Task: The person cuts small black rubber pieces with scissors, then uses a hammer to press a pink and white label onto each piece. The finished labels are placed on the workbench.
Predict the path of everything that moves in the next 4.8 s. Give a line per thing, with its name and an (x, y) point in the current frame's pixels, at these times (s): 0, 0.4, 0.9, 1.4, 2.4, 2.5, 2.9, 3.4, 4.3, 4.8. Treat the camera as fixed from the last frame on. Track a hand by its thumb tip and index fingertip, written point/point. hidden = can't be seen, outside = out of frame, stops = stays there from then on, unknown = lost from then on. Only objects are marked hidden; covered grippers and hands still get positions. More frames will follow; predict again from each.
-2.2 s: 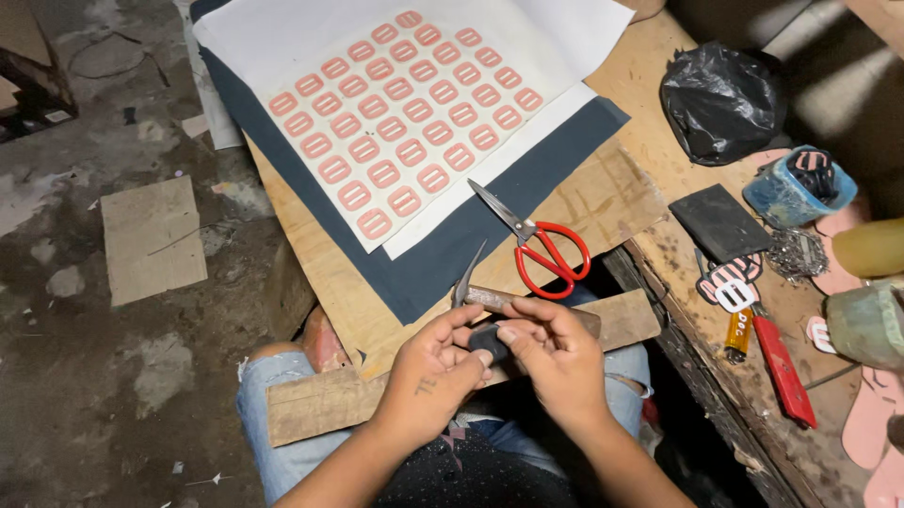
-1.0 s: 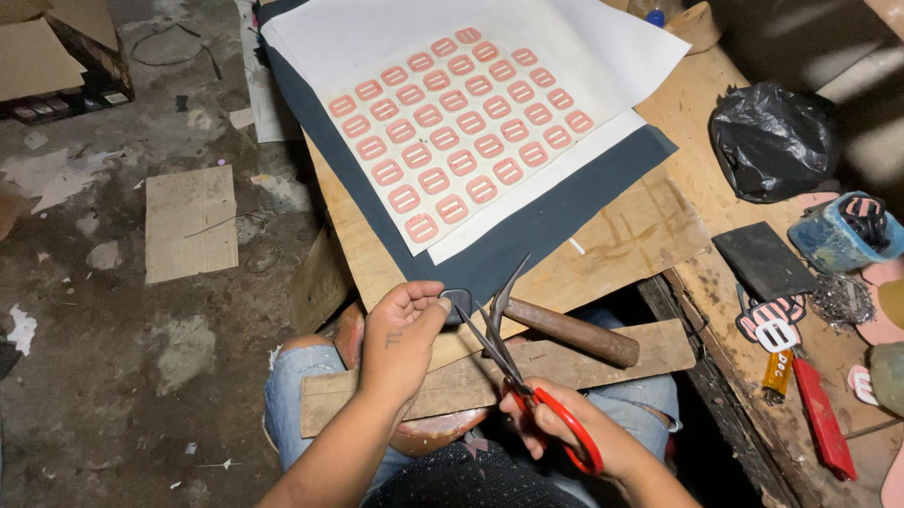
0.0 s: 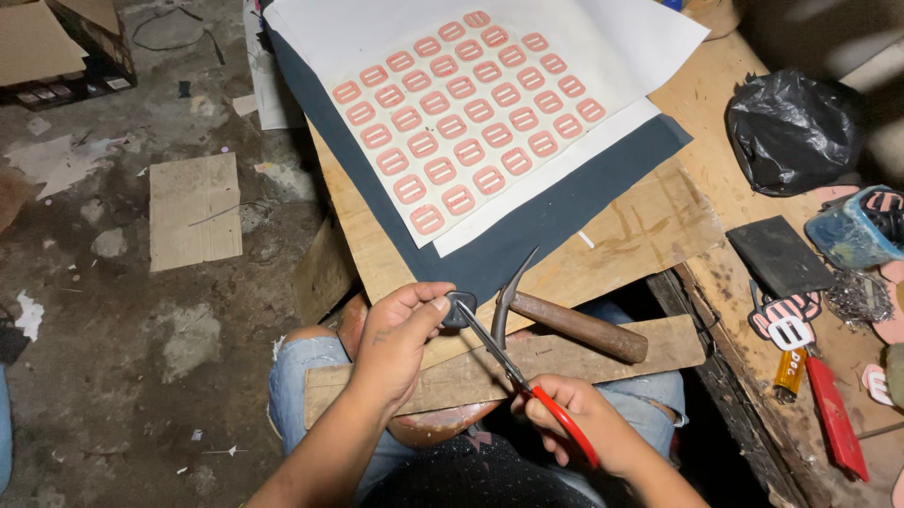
small black rubber buckle piece: (459, 309) (458, 310) (452, 294) (462, 307) (463, 299) (462, 303) (461, 307) (452, 292) (467, 305) (463, 301)
left hand: (444, 306)/(454, 292) (444, 305)/(454, 292) (446, 308)/(446, 281) (439, 295)/(452, 301) (442, 287)/(455, 296) (443, 287)/(456, 298) (444, 295)/(455, 305) (441, 305)/(435, 289) (448, 292)/(462, 302) (445, 289)/(459, 297)
right hand: (526, 403)/(518, 412) (525, 406)/(524, 415) (530, 404)/(511, 410) (538, 400)/(513, 419) (538, 395)/(516, 415) (531, 402)/(518, 411) (522, 411)/(525, 422) (533, 407)/(511, 413) (547, 388)/(524, 412) (532, 397)/(531, 413)

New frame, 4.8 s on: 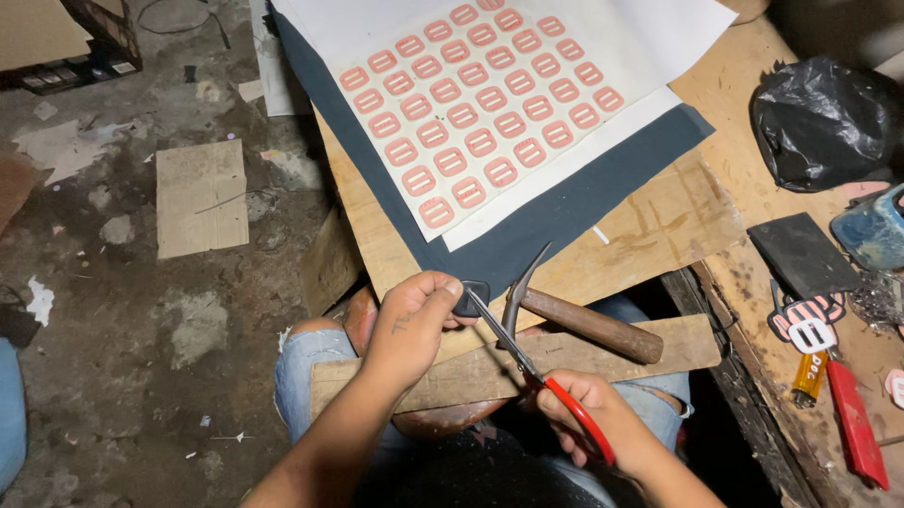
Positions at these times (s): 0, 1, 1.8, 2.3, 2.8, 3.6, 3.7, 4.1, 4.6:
red-handled scissors: (534, 373) (535, 368) (529, 374) (636, 211) (634, 187) stops
small black rubber buckle piece: (473, 298) (476, 284) (471, 296) (453, 285) (495, 259) (516, 274) stops
left hand: (455, 285)/(469, 293) (450, 274)/(463, 278) (455, 277)/(460, 300) (445, 281)/(452, 264) (490, 263)/(494, 245) (512, 271)/(515, 256) (512, 270)/(516, 257) (512, 271)/(516, 257) (506, 274)/(512, 256)
right hand: (542, 396)/(541, 411) (572, 373)/(527, 421) (539, 399)/(533, 413) (630, 260)/(659, 243) (551, 313)/(563, 270) (560, 307)/(555, 293) (559, 305)/(553, 294) (549, 301)/(545, 291) (531, 307)/(532, 303)

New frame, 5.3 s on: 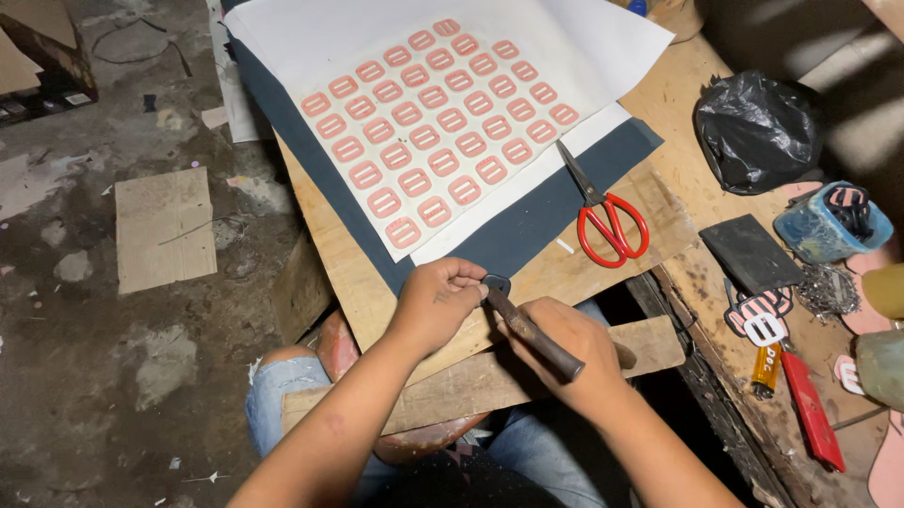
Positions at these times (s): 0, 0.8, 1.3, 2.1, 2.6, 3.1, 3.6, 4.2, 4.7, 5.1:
wooden-handled hammer: (554, 344) (544, 335) (552, 323) (586, 372) (570, 430) (570, 415) (574, 416) (560, 423) (575, 409) (575, 432)
small black rubber buckle piece: (496, 288) (493, 297) (490, 292) (502, 384) (497, 383) (495, 384) (497, 382) stops
left hand: (482, 289)/(484, 275) (480, 297)/(485, 290) (475, 288)/(479, 285) (486, 409)/(493, 396) (487, 414)/(488, 402) (485, 413)/(484, 405) (484, 413)/(483, 403) (486, 405)/(486, 390) (490, 412)/(492, 396) (498, 410)/(499, 391)
right hand: (509, 338)/(519, 324) (497, 336)/(510, 322) (498, 320)/(519, 314) (567, 389)/(574, 357) (544, 430)/(527, 387) (539, 417)/(531, 376) (538, 415)/(534, 379) (526, 420)/(526, 391) (546, 406)/(552, 370) (542, 430)/(543, 386)

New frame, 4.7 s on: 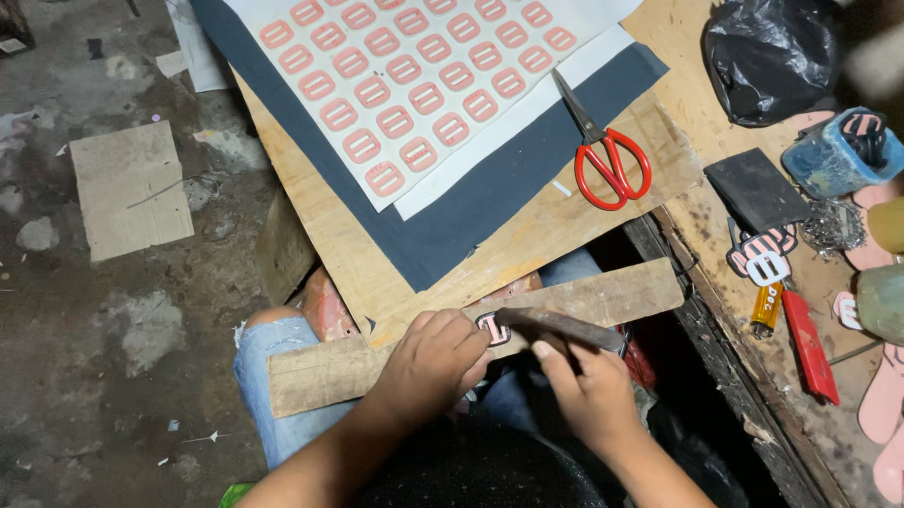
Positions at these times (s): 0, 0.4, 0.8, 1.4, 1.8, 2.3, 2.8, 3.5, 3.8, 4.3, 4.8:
wooden-handled hammer: (572, 353) (573, 376) (594, 347) (570, 379) (571, 371) (573, 307) (566, 310) (567, 387) (556, 389) (561, 389) (573, 405)
small black rubber buckle piece: (493, 329) (497, 329) (499, 324) (487, 313) (487, 314) (505, 276) (481, 244) (467, 335) (473, 347) (475, 343) (488, 333)
left hand: (485, 359)/(487, 343) (493, 357)/(494, 337) (485, 330)/(491, 315) (487, 320)/(492, 295) (480, 318)/(489, 293) (485, 277)/(504, 259) (465, 248)/(472, 229) (454, 336)/(466, 312) (474, 353)/(477, 331) (473, 346)/(482, 334) (475, 331)/(482, 313)
right hand: (543, 351)/(549, 314) (539, 374)/(540, 331) (581, 363)/(591, 324) (540, 379)/(531, 350) (534, 371)/(522, 343) (542, 320)/(533, 288) (514, 324)/(515, 298) (516, 392)/(520, 377) (505, 398)/(519, 384) (505, 394)/(517, 382) (511, 408)/(530, 398)

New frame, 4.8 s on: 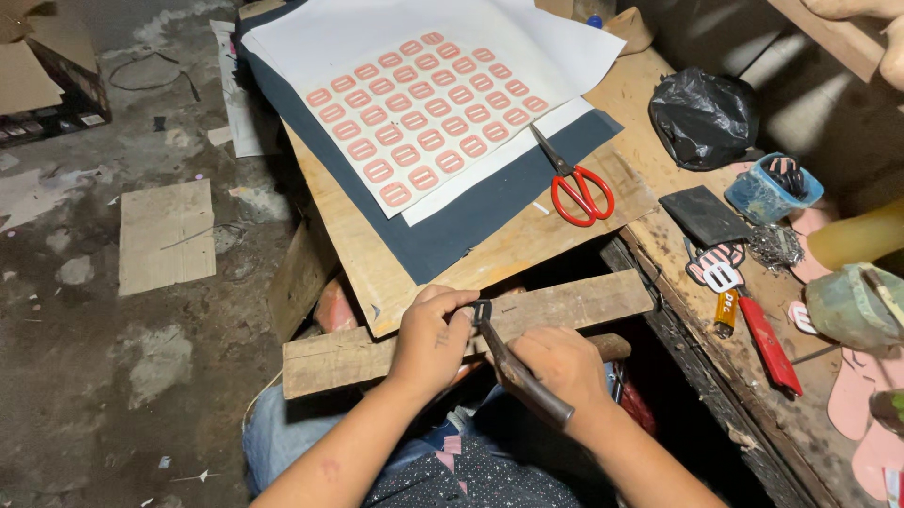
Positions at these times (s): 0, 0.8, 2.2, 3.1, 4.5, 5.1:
wooden-handled hammer: (551, 363) (553, 356) (556, 347) (548, 343) (558, 335) (542, 332)
small black rubber buckle piece: (479, 313) (497, 326) (493, 322) (492, 327) (481, 314) (492, 324)
left hand: (468, 310)/(474, 297) (484, 323)/(487, 321) (484, 340)/(483, 333) (484, 344)/(485, 331) (472, 316)/(473, 303) (478, 330)/(485, 314)
right hand: (498, 368)/(514, 358) (503, 359)/(517, 354) (523, 353)/(516, 321) (515, 341)/(513, 327) (529, 333)/(534, 300) (530, 327)/(532, 306)

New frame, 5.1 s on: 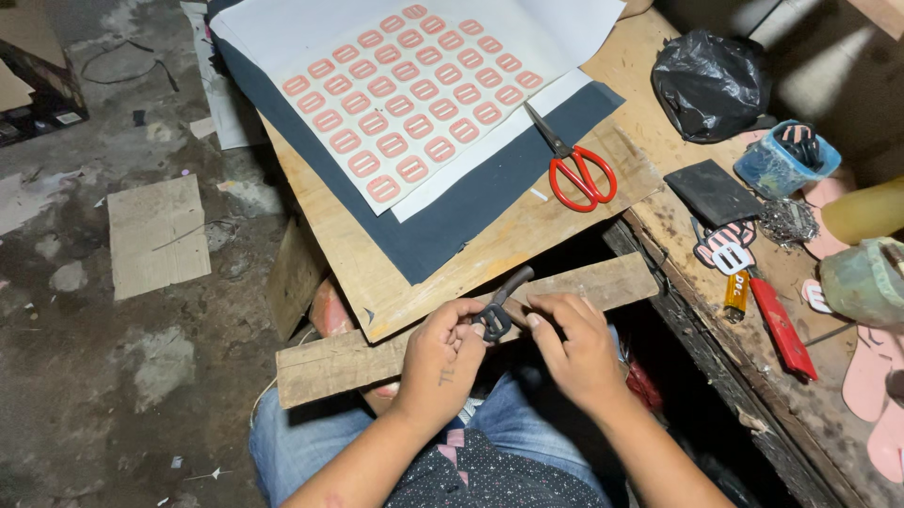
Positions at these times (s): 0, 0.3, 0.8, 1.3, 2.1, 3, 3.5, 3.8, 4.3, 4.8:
red-handled scissors: (562, 150) (562, 150) (562, 150) (562, 150) (562, 150) (562, 150) (562, 149) (558, 151) (489, 317) (488, 342)
small black rubber buckle piece: (493, 323) (504, 327) (549, 267) (801, 136) hidden hidden hidden hidden hidden hidden
small black rubber buckle piece: hidden hidden hidden hidden hidden (508, 332) (474, 333) (453, 332) (416, 282) (418, 284)
white slotted buckle: (732, 258) (732, 258) (732, 258) (732, 258) (769, 270) (792, 281) stops
left hand: (478, 331)/(485, 313) (486, 324)/(489, 304) (468, 333)/(468, 324) (464, 340)/(463, 324) (465, 342)/(460, 327) (500, 340)/(505, 305) (476, 341)/(474, 319) (453, 326)/(451, 314) (407, 284)/(405, 266) (405, 279)/(411, 267)
right hand: (533, 324)/(533, 302) (528, 323)/(515, 313) (560, 267)/(553, 258) (816, 125)/(820, 122) (775, 257)/(782, 261) (535, 342)/(524, 322) (563, 201)/(575, 183) (564, 176)/(588, 165) (494, 372)/(486, 344) (516, 356)/(482, 369)

